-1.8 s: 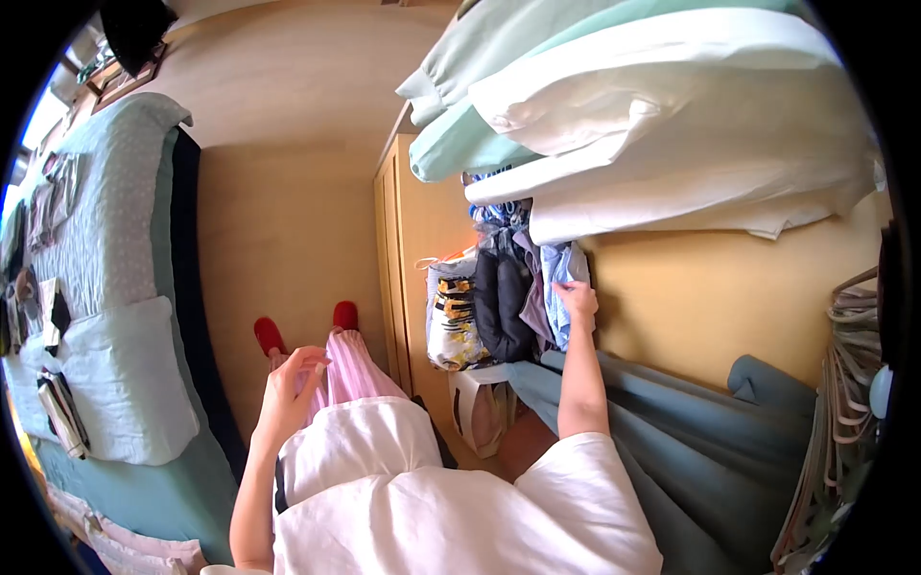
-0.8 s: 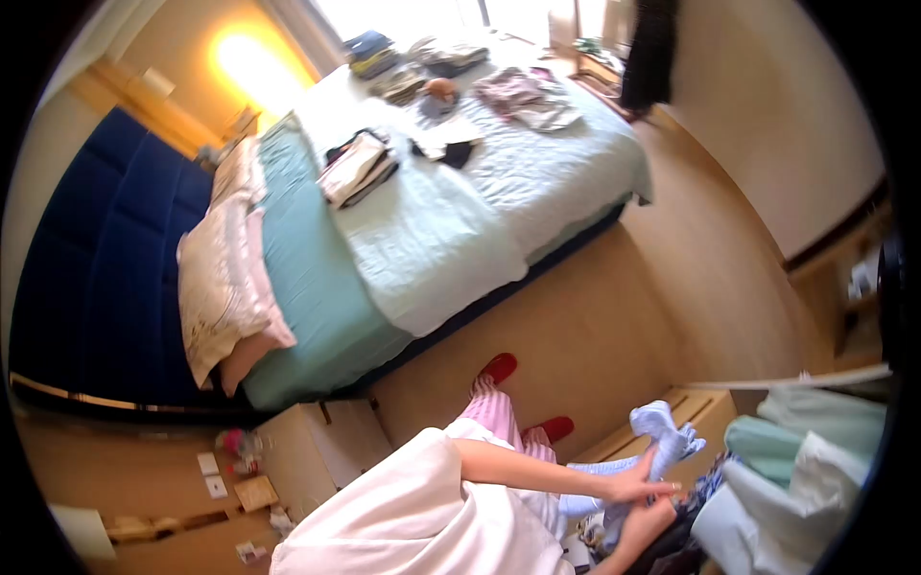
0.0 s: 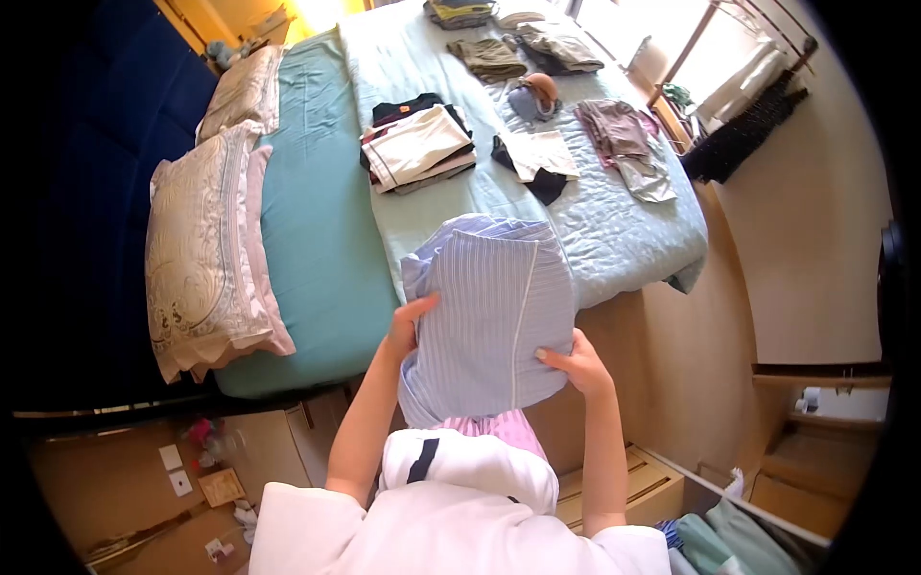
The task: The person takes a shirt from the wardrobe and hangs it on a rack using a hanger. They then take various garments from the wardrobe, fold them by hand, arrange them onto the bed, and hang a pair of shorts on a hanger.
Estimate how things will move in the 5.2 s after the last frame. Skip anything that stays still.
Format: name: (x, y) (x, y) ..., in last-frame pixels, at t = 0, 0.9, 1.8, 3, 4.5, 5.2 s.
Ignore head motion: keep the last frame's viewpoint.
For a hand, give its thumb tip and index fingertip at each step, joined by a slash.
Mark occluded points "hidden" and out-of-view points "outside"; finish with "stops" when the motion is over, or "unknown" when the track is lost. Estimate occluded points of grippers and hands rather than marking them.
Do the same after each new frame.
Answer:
light blue striped garment: (486, 316) (476, 169) (406, 146) stops
left hand: (435, 301)/(454, 293) (442, 158)/(427, 158) (383, 144)/(368, 130) (641, 551)/(641, 551) (629, 554)/(631, 552) outside
right hand: (536, 355)/(533, 326) (515, 161)/(501, 158) (431, 117)/(429, 102) (627, 564)/(629, 562) outside outside

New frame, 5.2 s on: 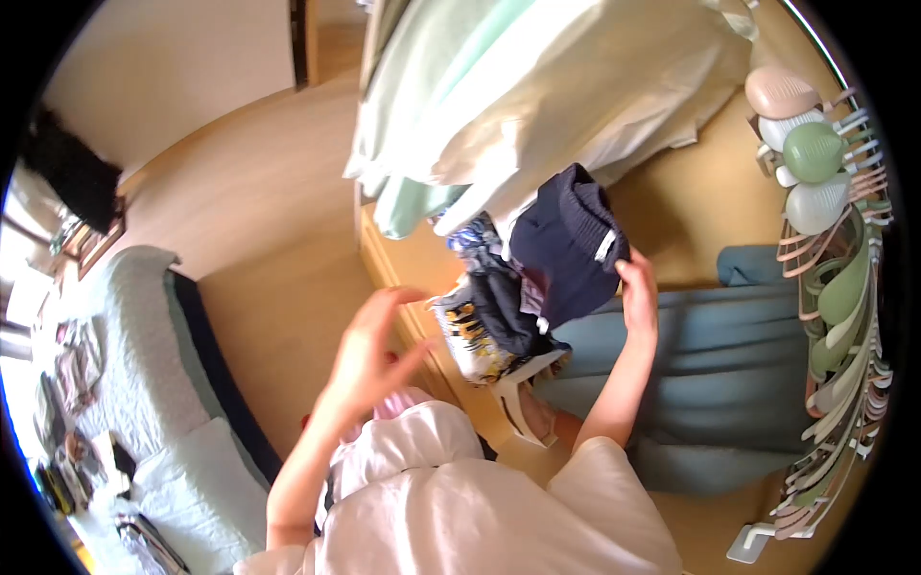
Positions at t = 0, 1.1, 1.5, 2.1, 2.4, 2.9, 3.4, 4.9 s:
black shorts: (567, 247) hidden hidden hidden (66, 483) hidden (129, 574) outside

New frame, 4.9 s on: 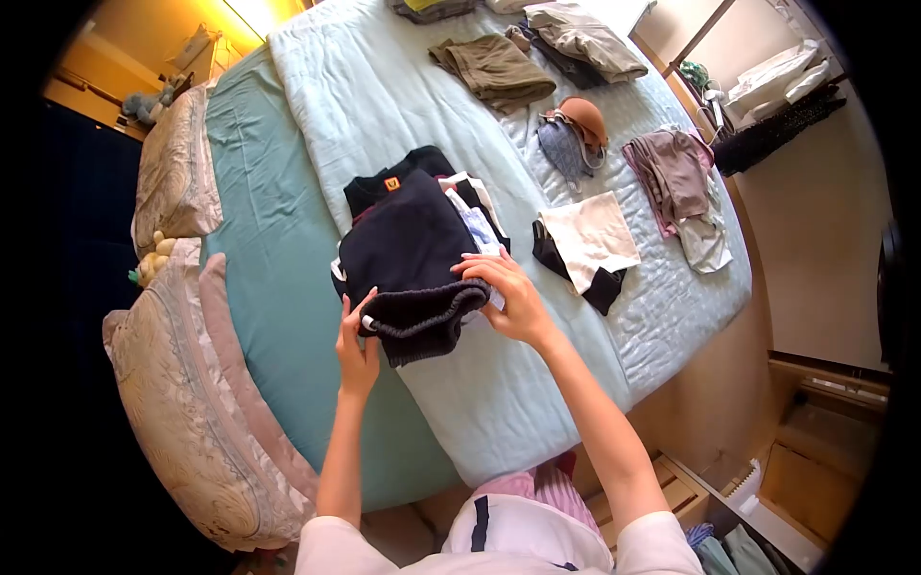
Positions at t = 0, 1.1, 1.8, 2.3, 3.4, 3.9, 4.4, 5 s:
black shorts: (407, 263) (381, 226) (414, 254) stops
maroon folded garment: hidden hidden hidden outside (710, 547) (709, 511) (757, 415) (747, 221)
left hand: (373, 323)/(371, 311) (337, 234)/(327, 237) (497, 311)/(492, 284) (692, 525)/(701, 514) (719, 548)/(714, 553) (746, 512)/(752, 498) (777, 423)/(774, 417) (768, 212)/(756, 204)
right hand: (481, 293)/(470, 271) (436, 228)/(458, 211) (634, 453)/(635, 441) outside outside/(714, 574) (752, 547)/(764, 539) (788, 427)/(785, 412) (815, 342)/(812, 329)

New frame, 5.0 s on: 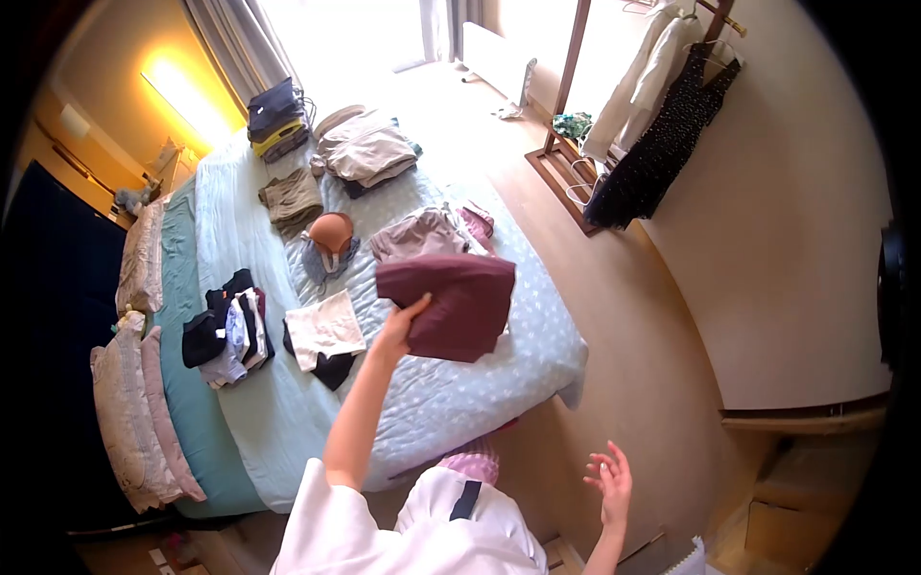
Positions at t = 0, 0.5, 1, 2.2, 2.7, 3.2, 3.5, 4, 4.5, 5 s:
maroon folded garment: (449, 305) (443, 260) stops
left hand: (427, 292)/(430, 285) (426, 236)/(411, 210) (708, 463)/(707, 458) outside outside outside unknown
right hand: (603, 461)/(611, 440) (570, 403)/(568, 386) (656, 518)/(663, 503) outside outside outside outside outside outside outside

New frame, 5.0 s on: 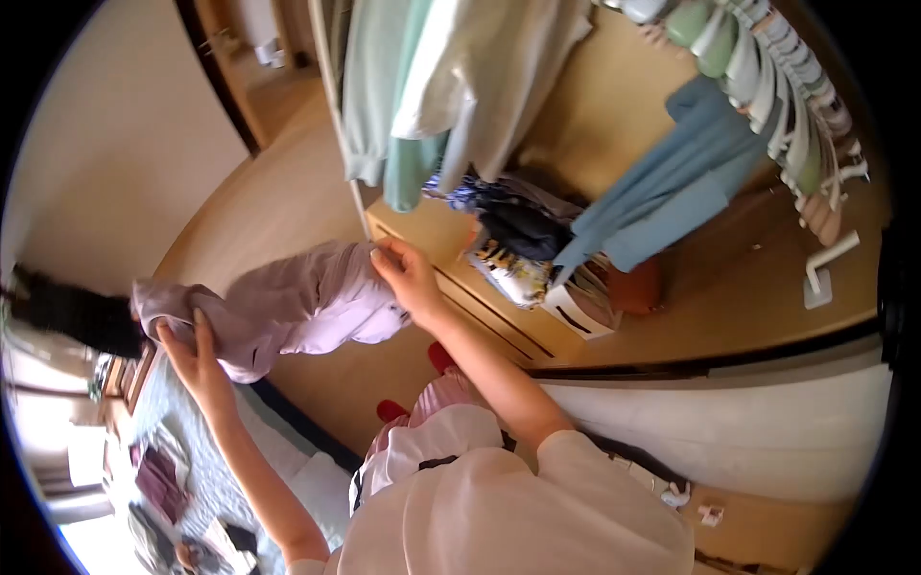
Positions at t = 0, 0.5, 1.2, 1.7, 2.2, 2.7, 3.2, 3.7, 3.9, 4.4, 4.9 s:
lilac jacket with black logo: (281, 309) (461, 231) (490, 151) (461, 167) (349, 188) hidden hidden hidden hidden (297, 560) outside
mauve pants with elastic waistband: (540, 197) (540, 197) (536, 180) (541, 166) (482, 152) (429, 224) (316, 159) (340, 162) (341, 278) outside outside
pink plastic hanger: outside outside outside outside outside outside outside outside (539, 408) outside (224, 558)
left hand: (198, 312)/(170, 299) (447, 227)/(441, 200) (491, 150)/(491, 121) (471, 159)/(453, 148) (480, 211)/(495, 167) (398, 220)/(420, 216) (343, 135)/(365, 142) (392, 141)/(414, 154) (406, 268)/(430, 287) outside outside
right hand: (371, 250)/(369, 250) (535, 184)/(537, 178) (544, 200)/(547, 199) (567, 143)/(570, 144) (545, 115)/(529, 94) outside outside outside (357, 470)/(354, 470) (232, 553)/(227, 545) (214, 520)/(215, 511)

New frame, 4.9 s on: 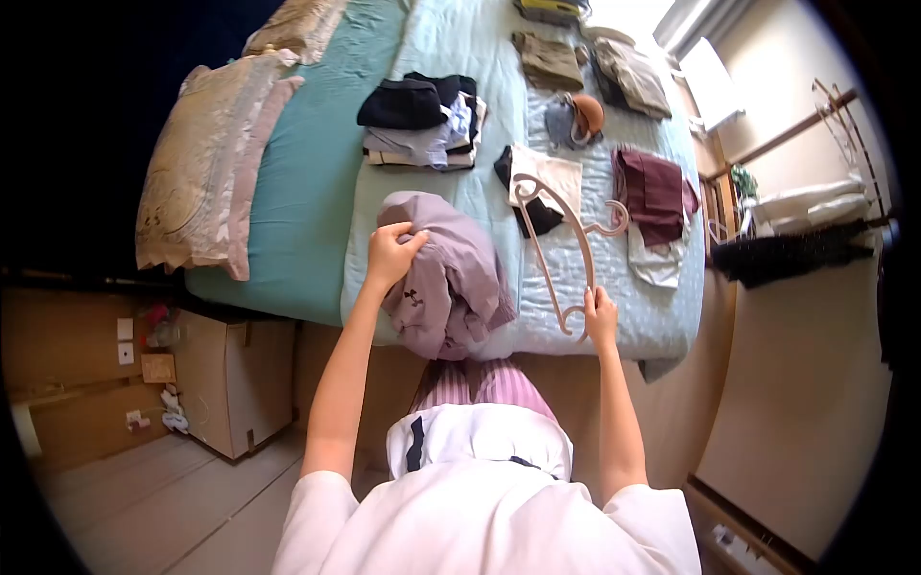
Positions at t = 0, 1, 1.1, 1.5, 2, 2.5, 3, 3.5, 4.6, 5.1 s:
lilac jacket with black logo: (429, 309) (400, 260) stops
mauve pants with elastic waistband: (453, 259) (456, 240) (469, 228) (510, 212) (587, 229) (706, 235) (763, 158) (748, 225) (578, 263) (610, 204)
pink plastic hanger: (561, 247) (586, 200) (586, 200) (586, 200) (586, 200) (586, 200) (586, 200) (586, 200) (562, 174) (571, 294)
left hand: (426, 231)/(412, 236) (475, 322)/(471, 265) (495, 316)/(500, 269) (537, 251)/(534, 236) (551, 261)/(557, 227) (700, 205)/(704, 192) unknown
right hand: (588, 287)/(590, 297) (505, 290)/(503, 292) (523, 271)/(515, 269) (564, 269)/(585, 237) (624, 263)/(628, 243) (765, 227)/(737, 176) (831, 184)/(845, 138) unknown

